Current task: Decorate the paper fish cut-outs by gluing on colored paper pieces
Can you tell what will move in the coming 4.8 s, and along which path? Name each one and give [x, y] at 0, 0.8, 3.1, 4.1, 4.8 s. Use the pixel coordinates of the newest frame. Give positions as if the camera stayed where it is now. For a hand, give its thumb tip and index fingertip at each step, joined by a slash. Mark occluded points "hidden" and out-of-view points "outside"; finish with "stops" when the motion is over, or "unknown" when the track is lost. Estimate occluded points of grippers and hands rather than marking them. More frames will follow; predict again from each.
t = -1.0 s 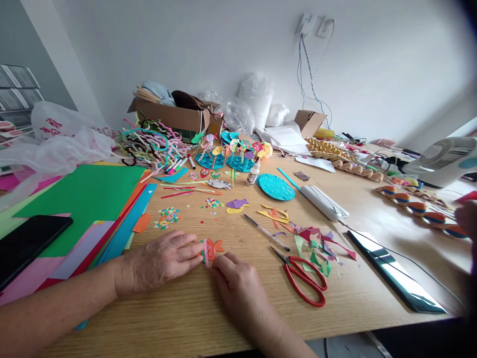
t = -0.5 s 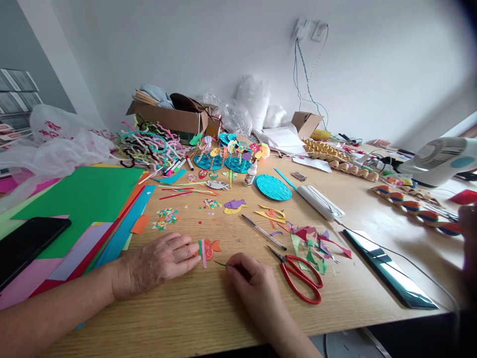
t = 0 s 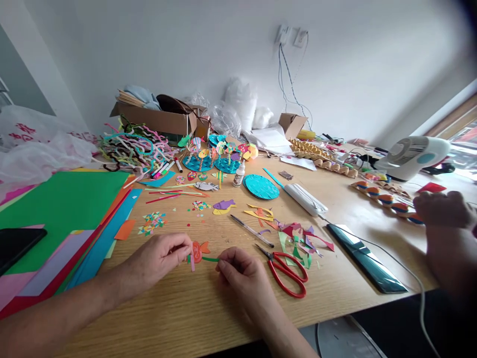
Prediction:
short green paper strip: [212, 260] hidden [241, 257] stops
left hand: [192, 247]/[189, 262] [205, 250]/[197, 256] [171, 176]/[172, 181] [199, 225]/[204, 231] [204, 224]/[199, 237]
right hand: [219, 262]/[218, 266] [211, 262]/[207, 272] unknown

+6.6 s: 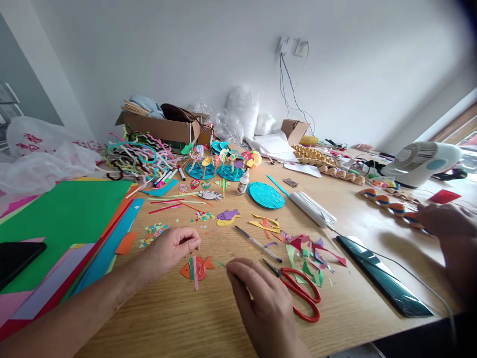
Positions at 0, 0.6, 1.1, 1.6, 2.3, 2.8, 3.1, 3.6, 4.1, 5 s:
long green paper strip: [223, 265] [227, 263] [221, 275] [212, 277] [200, 273] stops
left hand: [203, 242]/[193, 254] [216, 249]/[208, 272] [220, 261]/[206, 275] [213, 260]/[202, 265] [195, 252]/[193, 259] stops
right hand: [233, 272]/[224, 271] [240, 265]/[237, 265] [235, 289]/[227, 285] [223, 293]/[214, 297] [202, 293]/[204, 298] stops

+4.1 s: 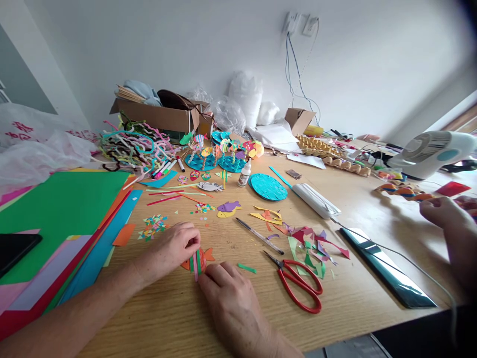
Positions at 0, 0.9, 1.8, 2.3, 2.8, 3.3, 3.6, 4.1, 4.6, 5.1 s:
left hand: [195, 243]/[193, 250] [194, 242]/[194, 249] [194, 242]/[194, 249] [193, 242]/[196, 247] [184, 262]/[197, 273] [177, 314]/[208, 297] [178, 315]/[208, 298] [187, 319]/[207, 300] [186, 321]/[213, 300] [137, 296]/[185, 279]
right hand: [204, 283]/[202, 287] [203, 286]/[202, 288] [204, 288]/[201, 289] [200, 291]/[201, 295] [222, 272]/[215, 284] [203, 258]/[202, 269] [202, 257]/[203, 269] [202, 252]/[199, 262] [204, 243]/[200, 253] [205, 263]/[196, 267]

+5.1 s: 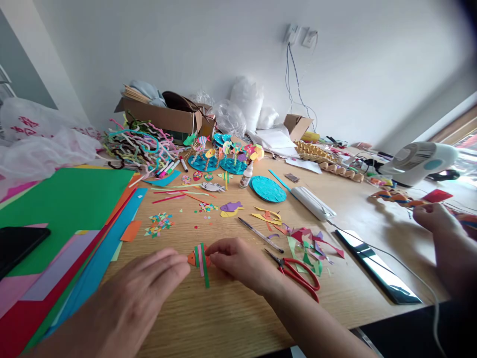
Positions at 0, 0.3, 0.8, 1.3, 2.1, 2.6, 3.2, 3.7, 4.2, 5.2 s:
left hand: [151, 286]/[195, 271] [182, 241]/[203, 243] [189, 240]/[206, 244] [189, 245]/[208, 246] [189, 241]/[207, 241] [204, 226]/[212, 226] [183, 203]/[186, 203] [162, 191]/[162, 197] [166, 188]/[169, 194] [166, 189]/[168, 194]
right hand: [212, 259]/[202, 263] [213, 255]/[201, 252] [208, 256]/[198, 256] [210, 267]/[199, 268] [242, 305]/[228, 296] [259, 268]/[255, 270] [248, 249]/[244, 256] [203, 246]/[202, 250] [203, 251]/[205, 256] [203, 254]/[205, 257]

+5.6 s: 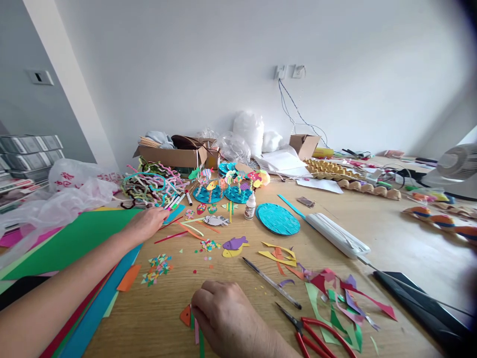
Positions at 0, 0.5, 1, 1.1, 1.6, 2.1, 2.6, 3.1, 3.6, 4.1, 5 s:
pink paper strip: hidden hidden [200, 271] [199, 277] [207, 314] [210, 324] [204, 322] [207, 314] [207, 318] [203, 316] [204, 315]
left hand: [160, 219]/[165, 223] [168, 216]/[172, 220] [186, 263]/[195, 268] [186, 262]/[193, 266] [205, 289]/[199, 317] [218, 303]/[202, 306] [202, 307]/[198, 310] [201, 295]/[199, 301] [201, 298]/[196, 301] [200, 299]/[197, 305] [200, 291]/[197, 300]
right hand: [196, 311]/[198, 316] [211, 287]/[205, 290] [214, 280]/[204, 284] [215, 287]/[205, 292] [224, 331]/[213, 331] [220, 348]/[214, 351] [214, 345]/[210, 351] [209, 343]/[207, 355] [227, 330]/[211, 330] [209, 334]/[208, 343] [207, 335]/[204, 342]

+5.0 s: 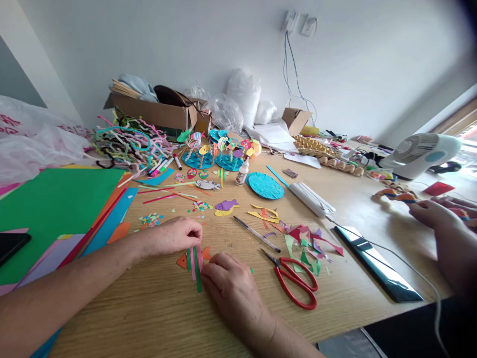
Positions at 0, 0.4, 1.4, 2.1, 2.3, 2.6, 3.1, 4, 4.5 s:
left hand: [196, 242]/[193, 249] [196, 242]/[194, 248] [196, 241]/[194, 245] [196, 241]/[194, 246] [196, 240]/[194, 246] [196, 241]/[194, 246] [196, 241]/[194, 246] [194, 240]/[196, 244] [192, 223]/[196, 230]

